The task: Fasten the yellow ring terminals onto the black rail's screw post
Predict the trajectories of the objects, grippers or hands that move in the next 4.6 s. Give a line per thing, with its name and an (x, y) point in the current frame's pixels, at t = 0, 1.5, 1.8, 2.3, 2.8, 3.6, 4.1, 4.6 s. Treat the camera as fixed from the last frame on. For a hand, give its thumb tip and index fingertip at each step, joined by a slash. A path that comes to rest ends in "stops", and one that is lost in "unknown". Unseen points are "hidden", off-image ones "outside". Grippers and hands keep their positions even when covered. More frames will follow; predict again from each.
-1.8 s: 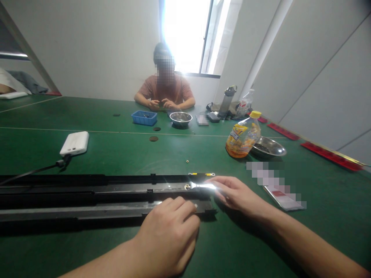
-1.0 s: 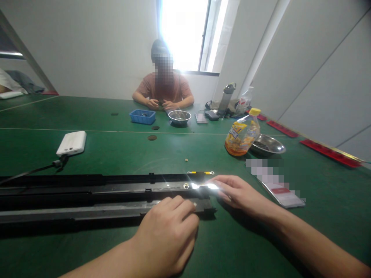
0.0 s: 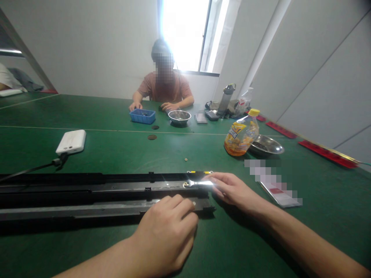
right hand: (205, 178)/(202, 186) (202, 172)/(200, 183) (202, 173)/(201, 184) (201, 175)/(204, 183) (203, 177)/(206, 188) (209, 179)/(214, 191) (208, 179)/(210, 191) (203, 179)/(205, 192)

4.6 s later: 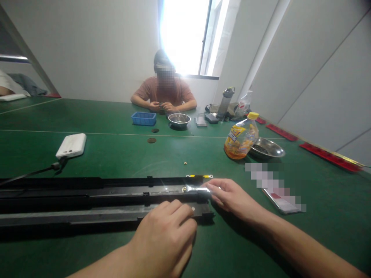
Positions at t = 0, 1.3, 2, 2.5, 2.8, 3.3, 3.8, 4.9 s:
silver metal wrench: (201, 189) (203, 189) (201, 187) (205, 180) (206, 181) (205, 183) (203, 190) (203, 180)
right hand: (202, 184)/(204, 197) (206, 180)/(211, 195) (204, 176)/(203, 188) (208, 169)/(209, 171) (209, 170)/(209, 172) (207, 174)/(209, 176) (205, 182)/(209, 191) (204, 175)/(213, 185)

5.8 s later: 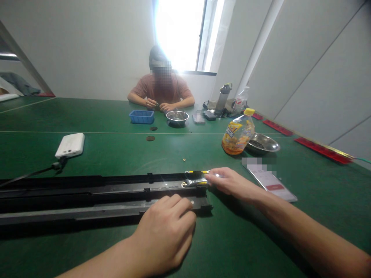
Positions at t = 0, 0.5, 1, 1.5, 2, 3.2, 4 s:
right hand: (201, 174)/(211, 186) (203, 178)/(214, 191) (200, 172)/(208, 180) (198, 173)/(210, 183) (200, 179)/(215, 192) (199, 162)/(216, 176) (203, 176)/(222, 187)

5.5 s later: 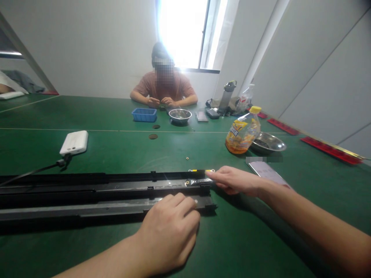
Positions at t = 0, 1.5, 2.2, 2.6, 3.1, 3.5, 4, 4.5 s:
silver metal wrench: (203, 181) (209, 181) (205, 173) (204, 174) (204, 181) (206, 183) (206, 174) (204, 176)
right hand: (204, 172)/(224, 185) (216, 171)/(224, 188) (208, 161)/(217, 171) (207, 163)/(216, 175) (208, 172)/(216, 184) (209, 175)/(218, 190) (211, 167)/(222, 177) (207, 167)/(217, 179)

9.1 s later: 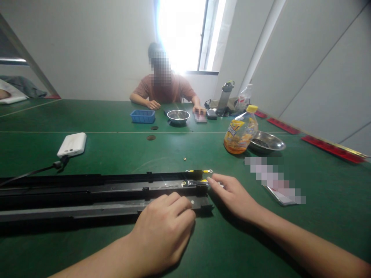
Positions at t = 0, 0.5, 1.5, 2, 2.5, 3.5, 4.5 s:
silver metal wrench: (203, 183) (201, 180) (201, 181) (203, 175) (199, 176) (204, 175) (200, 180)
right hand: (207, 178)/(211, 192) (208, 171)/(217, 186) (203, 176)/(214, 187) (207, 172)/(220, 182) (199, 170)/(211, 180) (209, 172)/(220, 183) (201, 177)/(214, 188)

